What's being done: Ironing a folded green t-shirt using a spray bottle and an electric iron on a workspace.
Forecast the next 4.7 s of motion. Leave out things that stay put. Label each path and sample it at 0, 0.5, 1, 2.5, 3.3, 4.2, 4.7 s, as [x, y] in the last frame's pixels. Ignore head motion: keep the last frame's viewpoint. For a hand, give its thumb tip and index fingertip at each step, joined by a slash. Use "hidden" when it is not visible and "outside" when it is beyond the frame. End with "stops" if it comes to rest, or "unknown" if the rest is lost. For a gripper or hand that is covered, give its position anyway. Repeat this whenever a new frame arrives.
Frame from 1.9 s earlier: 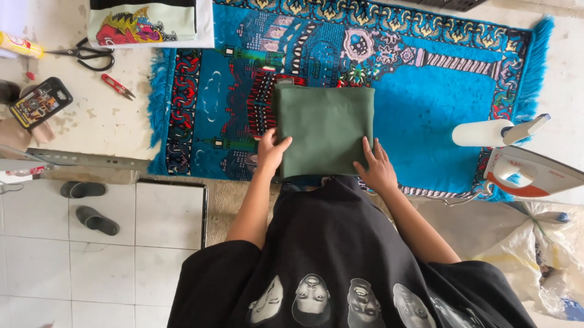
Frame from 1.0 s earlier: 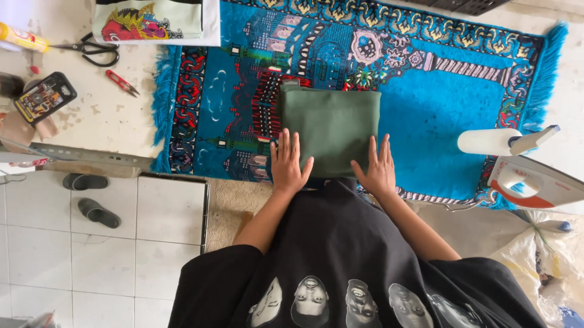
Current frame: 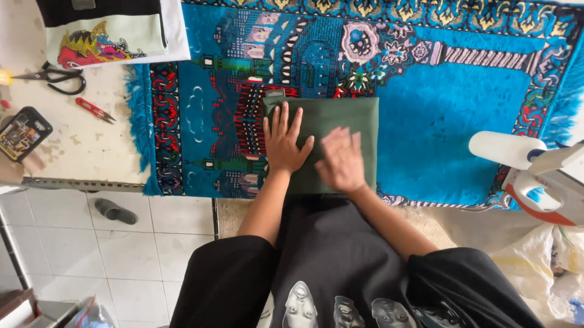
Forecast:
folded green t-shirt: [324, 138] [324, 138] [324, 145] [348, 143] stops
white spray bottle: [518, 151] [518, 151] [518, 151] [517, 148] [412, 211] [375, 251] [359, 246]
left hand: [313, 136]/[301, 108] [297, 139]/[280, 115] [294, 162]/[276, 148] [310, 145]/[300, 127] [296, 182]/[285, 165] [215, 217]/[215, 218] [218, 206]/[219, 205]
right hand: [315, 163]/[320, 137] [392, 170]/[404, 158] [361, 147]/[375, 145] [520, 147]/outside [408, 208]/[411, 200] [367, 243]/[371, 244] [347, 246]/[349, 240]

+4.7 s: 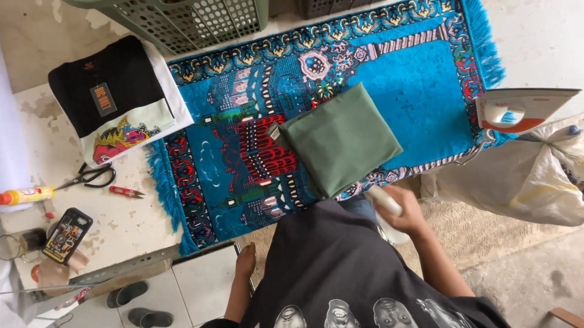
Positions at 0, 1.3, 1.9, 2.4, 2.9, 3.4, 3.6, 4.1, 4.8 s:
white spray bottle: [389, 215] [423, 161] [413, 174] [415, 147] [450, 82] stops
white and orange electric iron: [516, 109] [516, 109] [516, 109] [516, 109] [516, 109] [516, 109] [518, 107] [467, 160] [329, 171]
left hand: [252, 242]/[253, 243] [285, 251]/[286, 252] [285, 243]/[288, 247] [288, 228]/[291, 232] [331, 190]/[315, 195] [329, 200]/[323, 201] [328, 197]/[322, 200] [332, 197]/[326, 198] [276, 201]/[275, 198]
right hand: [375, 206]/[375, 202] [410, 142]/[415, 141] [395, 166]/[396, 162] [418, 138]/[423, 120] [448, 75]/[482, 54] [514, 122]/[551, 125] [504, 118]/[514, 118] [473, 168]/[475, 164] [327, 183]/[329, 164]

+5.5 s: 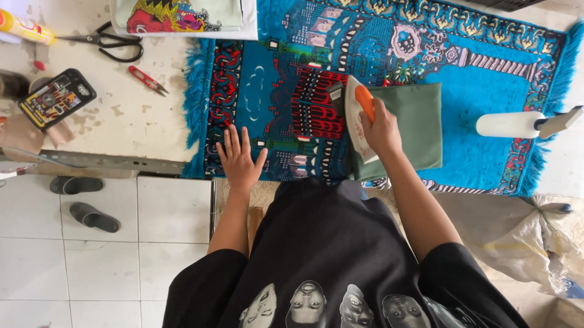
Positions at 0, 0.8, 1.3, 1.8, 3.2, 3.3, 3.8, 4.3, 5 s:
white and orange electric iron: [362, 117] [376, 177] [378, 175] [411, 166] [435, 171] [437, 169] [447, 166] [458, 159] [450, 168]
left hand: [267, 147]/[244, 127] [268, 150]/[246, 128] [268, 150]/[246, 127] [268, 149]/[246, 126] [363, 177]/[348, 172] [361, 176]/[348, 172] stops
right hand: [360, 115]/[372, 101] [368, 193]/[381, 175] [372, 194]/[384, 176] [408, 178]/[425, 167] [436, 174]/[446, 168] [439, 172]/[449, 166] [449, 166]/[463, 159] [458, 157]/[476, 151] [445, 168]/[461, 162]

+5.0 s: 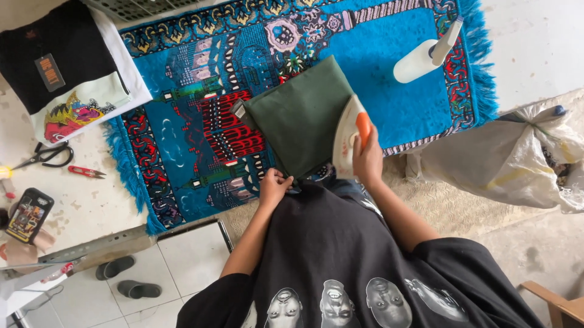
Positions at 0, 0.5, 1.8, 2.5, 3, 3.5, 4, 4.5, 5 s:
white and orange electric iron: [353, 137] [335, 154] [341, 137] [340, 133] [309, 154] [299, 168] [347, 129] [303, 162] [349, 126]
left hand: [292, 177]/[283, 177] [293, 178]/[283, 176] [277, 175]/[270, 164] [273, 190]/[275, 167] [244, 186]/[236, 163] stops
right hand: [355, 137]/[369, 124] [336, 164]/[350, 145] [346, 135]/[356, 124] [350, 130]/[359, 122] [311, 161]/[324, 146] [299, 184]/[304, 162] [356, 123]/[368, 117] [305, 170]/[317, 154] [363, 115]/[376, 113]

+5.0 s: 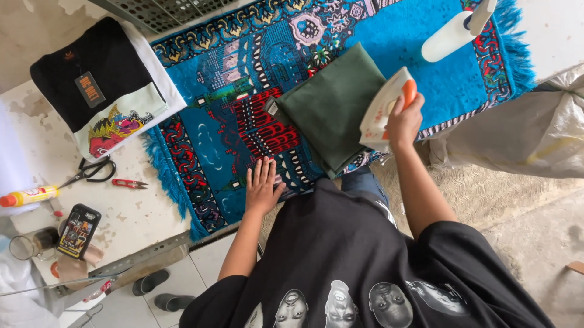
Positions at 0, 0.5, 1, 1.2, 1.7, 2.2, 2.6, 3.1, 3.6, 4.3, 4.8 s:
white and orange electric iron: [388, 109] [351, 154] [395, 121] [372, 103] [382, 145] [359, 130] [369, 139] [320, 94] [327, 70] [339, 97] [354, 111]
left hand: [285, 184]/[274, 161] [285, 183]/[275, 161] [332, 166]/[323, 170] [333, 166]/[324, 167] [324, 175]/[323, 175] [336, 171]/[330, 175] [337, 174]/[333, 177] [333, 166]/[330, 178] [334, 167]/[329, 178] [327, 143]/[305, 127] [320, 141]/[303, 126]
right hand: [402, 97]/[416, 93] [358, 170]/[360, 143] [405, 133]/[409, 121] [384, 113]/[379, 99] [390, 158]/[380, 156] [368, 139]/[356, 134] [380, 145]/[368, 139] [324, 87]/[315, 87] [328, 60]/[325, 50] [328, 89]/[331, 78] [344, 107]/[349, 95]

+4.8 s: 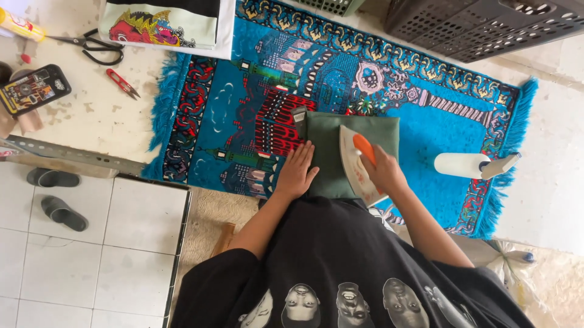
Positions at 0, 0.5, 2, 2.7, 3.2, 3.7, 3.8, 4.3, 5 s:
white and orange electric iron: [362, 164] [362, 131] [408, 146] [390, 169] [393, 142] [332, 143] [342, 140] [365, 139] [347, 157]
left hand: [319, 168]/[314, 145] [322, 139]/[320, 121] [318, 134]/[319, 119] [326, 179]/[325, 151] [312, 174]/[313, 151] [273, 167]/[267, 147] stops
right hand: [358, 156]/[367, 149] [359, 115]/[371, 115] [414, 133]/[424, 139] [393, 163]/[404, 164] [397, 132]/[403, 129] [331, 139]/[341, 132] [346, 133]/[354, 128] [365, 130]/[372, 125] [344, 150]/[356, 148]

